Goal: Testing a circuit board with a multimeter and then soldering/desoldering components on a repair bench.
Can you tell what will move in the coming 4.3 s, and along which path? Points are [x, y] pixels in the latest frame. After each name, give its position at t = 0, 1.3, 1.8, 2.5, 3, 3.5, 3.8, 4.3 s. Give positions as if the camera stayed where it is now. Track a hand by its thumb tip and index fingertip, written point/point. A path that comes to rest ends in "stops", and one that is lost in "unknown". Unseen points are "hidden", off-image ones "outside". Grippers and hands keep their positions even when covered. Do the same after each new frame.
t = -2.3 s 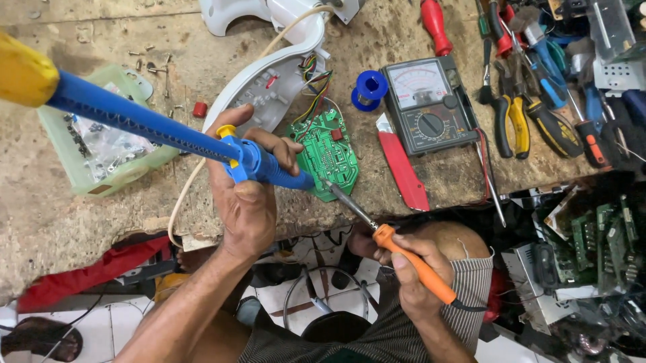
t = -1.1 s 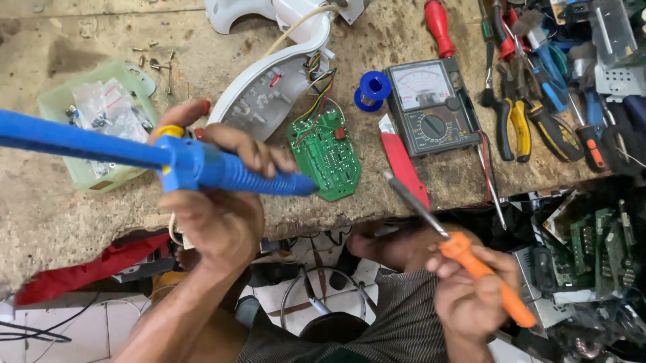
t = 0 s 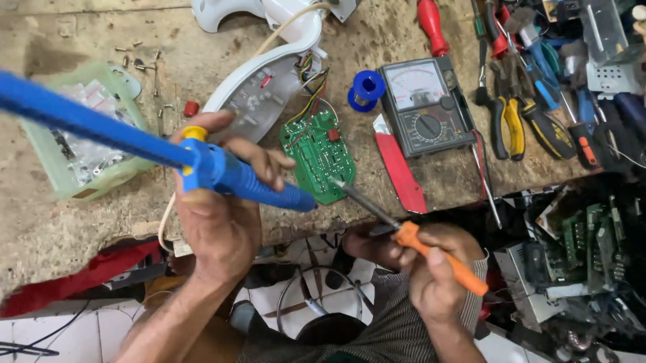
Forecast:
blue desoldering pump: [197, 163] [204, 141] [207, 141] [213, 171] [383, 297] [179, 148] [192, 148] [192, 151]
orange soldering iron: [410, 236] [386, 232] [385, 231] [506, 237] [422, 241] [403, 251] [383, 243] [375, 245]
left hand: [202, 204]/[235, 129] [216, 172]/[225, 108] [215, 171]/[225, 109] [242, 188]/[264, 164] [384, 291]/[394, 272] [186, 179]/[210, 116] [199, 176]/[214, 121] [199, 175]/[210, 121]
right hand: [435, 254]/[426, 240] [403, 249]/[397, 238] [403, 248]/[396, 235] [555, 277]/[529, 243] [457, 301]/[442, 258] [423, 277]/[414, 259] [398, 270]/[391, 251] [386, 271]/[381, 253]

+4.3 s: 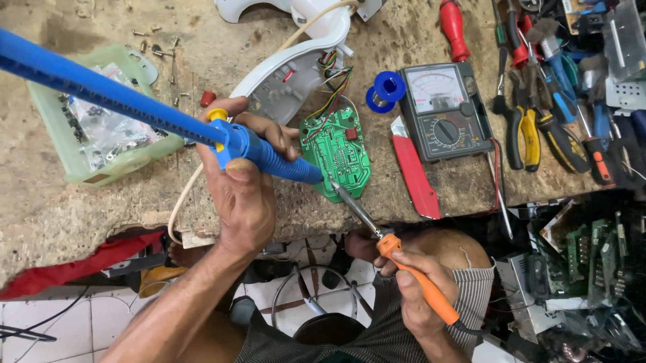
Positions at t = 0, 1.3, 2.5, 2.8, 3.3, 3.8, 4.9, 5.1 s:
blue desoldering pump: [226, 140] [272, 188] [226, 139] [229, 141] [228, 139] [231, 137] [213, 148] [321, 174]
orange soldering iron: [391, 247] [553, 261] [404, 245] [398, 240] [387, 242] [388, 242] [482, 241] [618, 205]
left hand: [237, 166]/[241, 110] [299, 242]/[309, 187] [232, 176]/[245, 107] [240, 176]/[250, 110] [238, 172]/[250, 107] [240, 170]/[251, 104] [221, 188]/[251, 116] [322, 214]/[346, 169]
right hand: [402, 275]/[396, 256] [598, 321]/[579, 276] [420, 271]/[411, 252] [412, 265]/[405, 247] [399, 268]/[394, 250] [403, 267]/[397, 249] [524, 278]/[504, 250] outside/[643, 210]

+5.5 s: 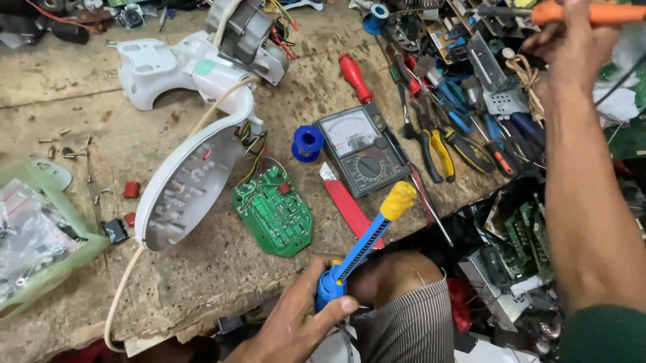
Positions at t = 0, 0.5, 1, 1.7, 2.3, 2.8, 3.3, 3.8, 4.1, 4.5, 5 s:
blue desoldering pump: [341, 272] [334, 267] [388, 145] [384, 82] stops
orange soldering iron: [550, 13] [484, 15] hidden hidden [455, 23] [455, 23] hidden hidden hidden hidden hidden
green circuit board: [274, 212] [274, 212] [274, 212] [275, 205] [269, 204] [270, 198] [270, 197] [266, 198] [277, 200] stops
left hand: [355, 299]/[350, 272] [349, 285]/[336, 269] [295, 243]/[294, 221] [249, 228]/[258, 212] [266, 224]/[277, 222] [269, 225]/[280, 222] [263, 216]/[278, 219] [263, 221]/[281, 222] [256, 216]/[270, 222] [248, 215]/[248, 213] [265, 226]/[247, 191]
right hand: outside/[558, 8] [449, 26]/[437, 41] [395, 205]/[402, 170] [278, 249]/[291, 215] [273, 253]/[276, 220] [280, 247]/[281, 217] [278, 248]/[281, 218] [280, 249]/[282, 217] [287, 247]/[291, 212] [284, 250]/[290, 220] [280, 248]/[281, 230]

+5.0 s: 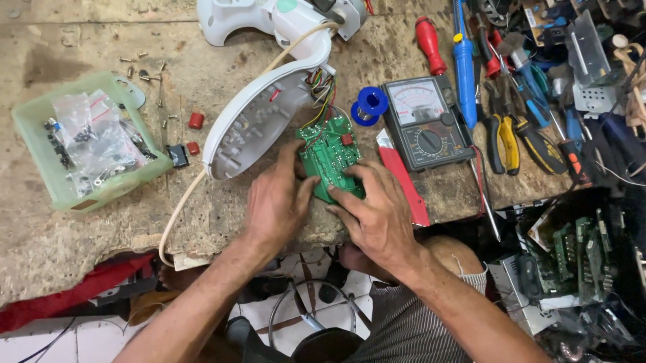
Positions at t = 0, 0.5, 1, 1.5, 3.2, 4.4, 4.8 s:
small clear plastic bag: [71, 112] [71, 112] [71, 112] [71, 112] [82, 131] hidden [335, 182]
left hand: [314, 182]/[304, 144] [314, 180]/[308, 150] [264, 172]/[265, 168] [275, 187]/[270, 179] [98, 119]/[69, 108] unknown
right hand: [326, 207]/[330, 190] [328, 206]/[333, 192] [329, 210]/[338, 189] [337, 202]/[344, 181] [341, 206]/[345, 185] [483, 245]/[461, 218] [348, 170]/[333, 169]

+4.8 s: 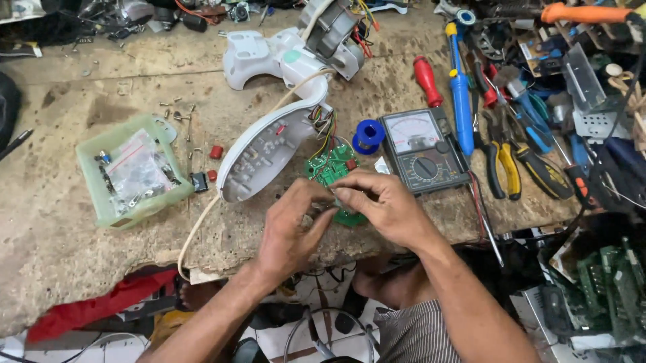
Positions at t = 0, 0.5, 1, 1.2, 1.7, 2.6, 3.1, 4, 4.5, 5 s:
small clear plastic bag: [329, 200] [329, 190] [325, 188] [329, 193] [331, 194] [340, 183] [334, 183] [327, 190] stops
left hand: [335, 207]/[334, 197] [322, 199]/[321, 197] [315, 190]/[321, 197] [332, 197]/[329, 195] [324, 198]/[329, 199] [325, 187]/[328, 177] [323, 188]/[323, 176] [323, 200]/[324, 193] [328, 198]/[325, 193] [328, 201]/[324, 196]
right hand: [340, 188]/[329, 188] [338, 197]/[334, 194] [333, 194]/[333, 192] [330, 196]/[328, 193] [332, 191]/[330, 188] [357, 184]/[356, 185] [353, 189]/[352, 185] [348, 187]/[339, 191] [348, 186]/[337, 190] [345, 192]/[331, 188]

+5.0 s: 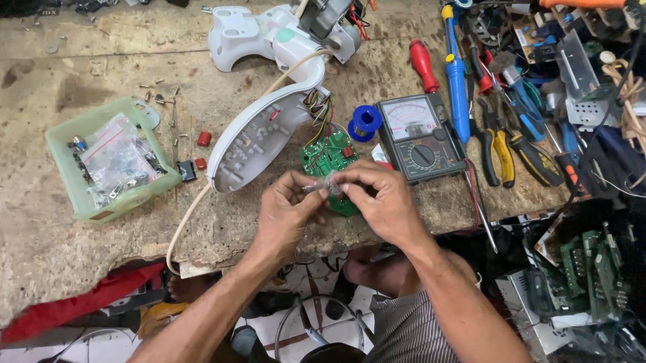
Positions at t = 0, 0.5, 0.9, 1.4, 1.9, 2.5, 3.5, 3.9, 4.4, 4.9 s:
small clear plastic bag: [324, 185] [323, 184] [325, 192] [317, 196] [212, 188] [145, 162] [77, 134] stops
left hand: [326, 194]/[320, 189] [325, 192]/[327, 189] [328, 198]/[331, 193] [322, 202]/[325, 194] [207, 193]/[204, 181] [146, 161]/[144, 150] [66, 128]/[43, 107] [277, 200]/[271, 188] [270, 191]/[275, 184] [279, 194]/[281, 194]
right hand: [342, 184]/[329, 180] [341, 186]/[326, 181] [336, 193]/[334, 187] [330, 194]/[324, 189] [345, 188]/[345, 177] [336, 185]/[331, 182] [334, 191]/[333, 185] [335, 190]/[327, 187] stops

